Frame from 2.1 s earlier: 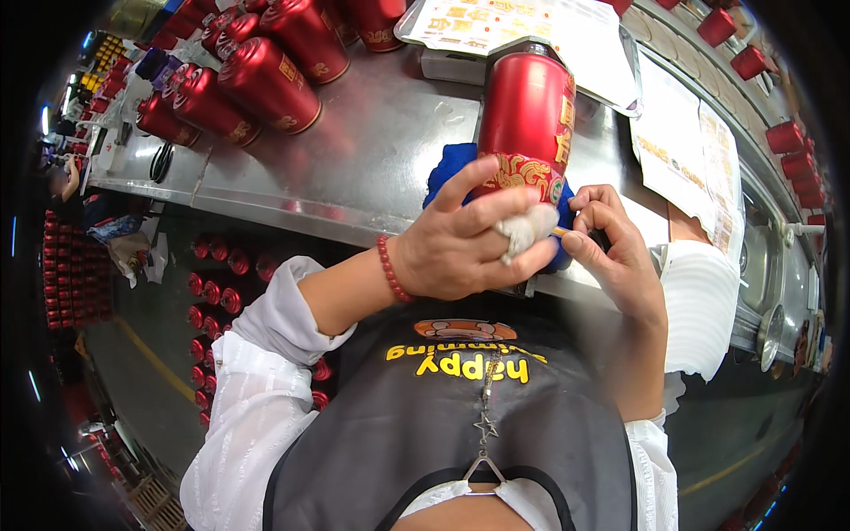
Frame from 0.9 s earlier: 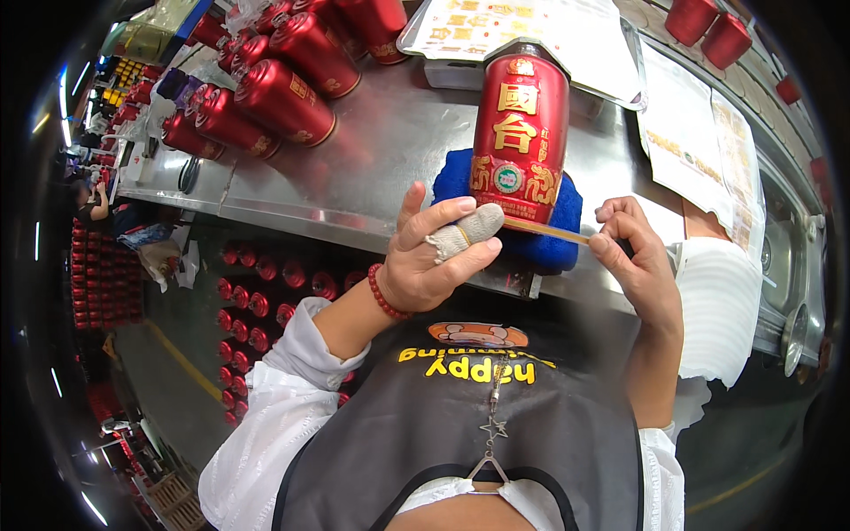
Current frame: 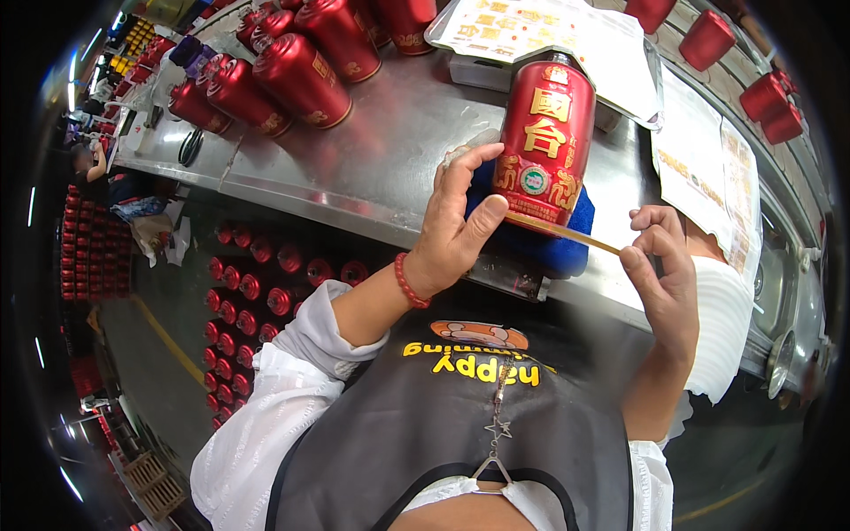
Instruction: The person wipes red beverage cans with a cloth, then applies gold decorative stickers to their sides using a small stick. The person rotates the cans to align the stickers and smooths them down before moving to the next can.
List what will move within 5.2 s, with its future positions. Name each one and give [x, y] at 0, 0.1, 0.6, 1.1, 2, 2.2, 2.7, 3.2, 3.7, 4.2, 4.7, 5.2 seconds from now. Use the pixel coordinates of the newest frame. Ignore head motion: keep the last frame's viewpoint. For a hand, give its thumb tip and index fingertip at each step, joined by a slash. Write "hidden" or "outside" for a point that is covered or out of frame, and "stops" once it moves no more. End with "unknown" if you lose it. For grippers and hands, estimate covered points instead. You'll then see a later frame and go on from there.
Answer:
thin gold sticker strip: [558, 231] [554, 231] [556, 230] [561, 232] [574, 238] [568, 235] [597, 245] [565, 233] [560, 235] [553, 230] [578, 241] [566, 243]
left hand: [504, 202]/[495, 149] [506, 203]/[493, 147] [511, 212]/[499, 141] [527, 231]/[529, 145] [533, 211]/[519, 133] [528, 210]/[516, 138] [537, 241]/[568, 227] [524, 215]/[498, 133] [496, 237]/[512, 215] [521, 224]/[540, 191] [522, 249]/[545, 252] [502, 240]/[518, 235]
right hand: [619, 253]/[636, 265] [610, 251]/[628, 261] [608, 247]/[627, 257] [622, 257]/[638, 265] [633, 264]/[647, 275] [621, 255]/[637, 266] [614, 252]/[631, 259] [615, 251]/[632, 260] [606, 253]/[625, 260] [600, 251]/[616, 258] [602, 253]/[616, 261] [625, 275]/[640, 282]

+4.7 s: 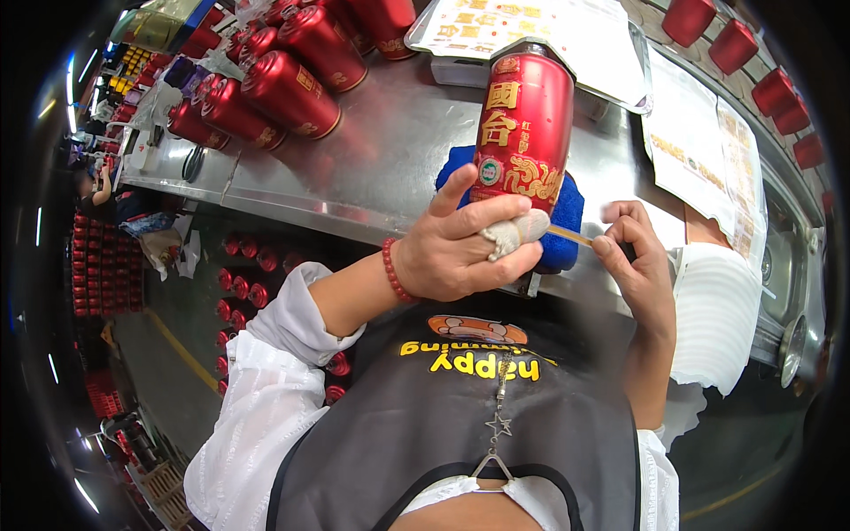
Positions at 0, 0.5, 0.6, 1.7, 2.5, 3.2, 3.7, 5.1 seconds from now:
thin gold sticker strip: [566, 234] [551, 237] [553, 234] [567, 234] [548, 227] [556, 229] [527, 223] [527, 223]
left hand: [508, 246]/[530, 247] [487, 238]/[500, 231] [488, 243]/[506, 242] [517, 232]/[548, 224] [516, 225]/[537, 217] [517, 244]/[533, 236] [481, 241]/[495, 234] [517, 208]/[478, 128]
right hand: [593, 245]/[609, 253] [615, 266]/[633, 273] [608, 253]/[626, 264] [580, 236]/[597, 246] [567, 234]/[587, 244] [562, 229]/[579, 236] [552, 228]/[572, 234] [535, 239]/[556, 233]

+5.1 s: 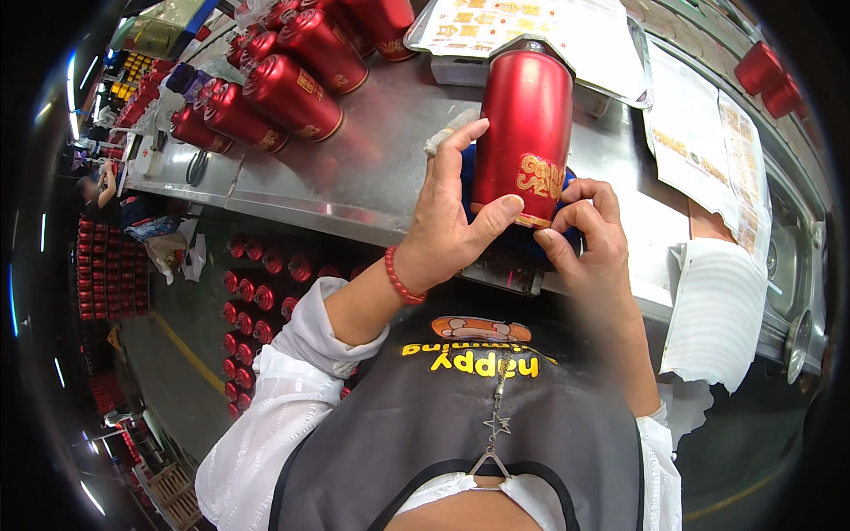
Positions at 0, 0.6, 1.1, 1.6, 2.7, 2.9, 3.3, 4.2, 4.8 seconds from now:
dark green scraper: hidden hidden hidden hidden hidden hidden hidden [623, 230] [557, 236]
left hand: [520, 205]/[480, 126] [528, 215]/[482, 123] [523, 210]/[481, 124] [519, 209]/[480, 122] [510, 204]/[477, 123] [513, 207]/[479, 123] [514, 204]/[478, 122] [495, 235]/[519, 225] [513, 217]/[516, 147]
right hand: [539, 237]/[560, 230] [543, 233]/[564, 231] [542, 234]/[561, 231] [539, 237]/[560, 229] [542, 235]/[562, 232] [542, 236]/[563, 231] [541, 246]/[527, 215] [606, 226]/[622, 185] [562, 212]/[562, 191]

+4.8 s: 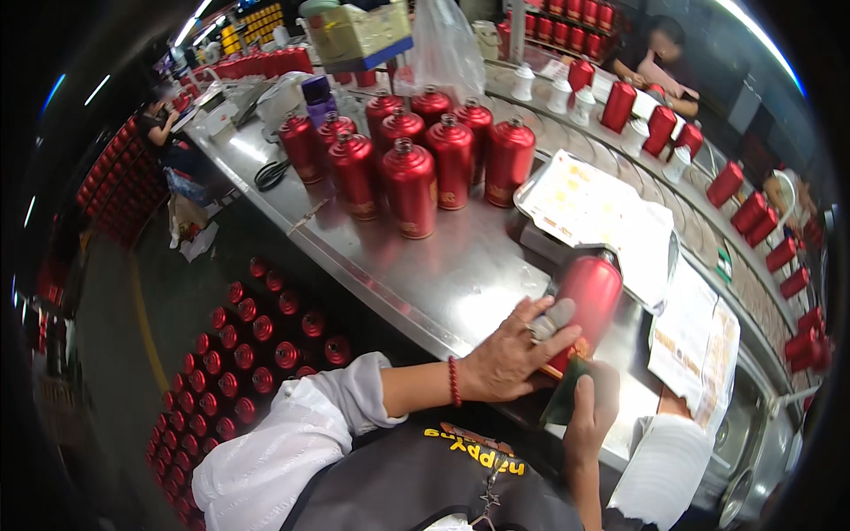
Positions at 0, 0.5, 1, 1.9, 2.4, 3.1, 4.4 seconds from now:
red bottle with gold decorations: [580, 308] [588, 311] [579, 314] [567, 316] [561, 319] [576, 320] [579, 321]
thin gold sticker strip: [551, 372] [547, 369] [542, 367] [532, 376] [528, 382] [544, 379] [546, 380]
dark green scraper: [566, 392] [574, 393] [565, 394] [595, 325] [595, 325] hidden hidden
square gold character sticker: hidden hidden hidden hidden hidden [696, 310] [595, 311]
left hand: [545, 370]/[575, 327] [556, 374]/[579, 329] [538, 369]/[556, 320] [531, 369]/[527, 305] [527, 374]/[524, 309] [541, 380]/[545, 306] [590, 316]/[573, 262]
right hand: [583, 378]/[587, 363] [589, 381]/[591, 370] [583, 380]/[585, 370] [722, 401]/[721, 386] [738, 371]/[740, 375] [705, 309]/[709, 310] [612, 326]/[617, 295]

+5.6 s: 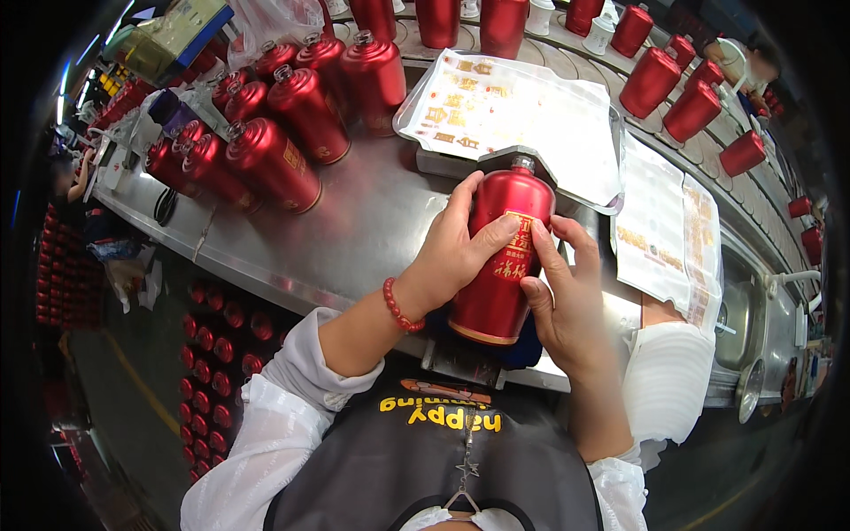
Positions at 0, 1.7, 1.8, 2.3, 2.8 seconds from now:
dark green scraper: hidden [512, 245] [524, 308] [554, 265] [590, 289]
square gold character sticker: [515, 246] [523, 231] [520, 242] [516, 241] [524, 227]
left hand: [510, 221]/[482, 176] [467, 228]/[465, 164] [491, 285]/[500, 197] [513, 235]/[544, 185] [517, 312]/[546, 262]
right hand: [522, 279]/[534, 229] [532, 261]/[532, 249] [533, 304]/[538, 291] [542, 268]/[554, 255] [574, 292]/[586, 280]

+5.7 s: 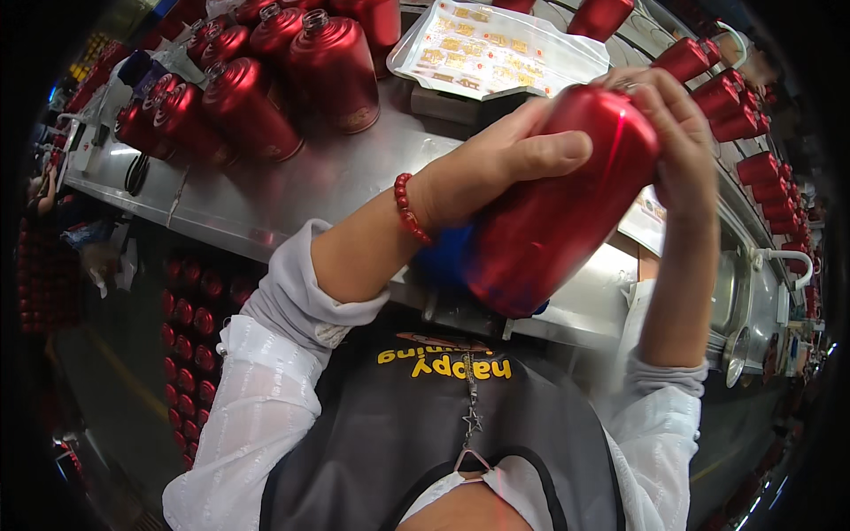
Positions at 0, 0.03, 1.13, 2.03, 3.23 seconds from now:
plain red embossed bottle: [564, 199] [551, 210] [515, 199] stops
long gold character sticker: hidden hidden hidden [493, 3] [547, 182]
left hand: [587, 142]/[590, 119] [570, 143]/[580, 133] [482, 178]/[484, 159] [488, 181]/[481, 153] [499, 289]/[482, 166]
right hand: [645, 83]/[615, 73] [631, 93]/[598, 88] [465, 13]/outside outside [587, 141]/[593, 142]

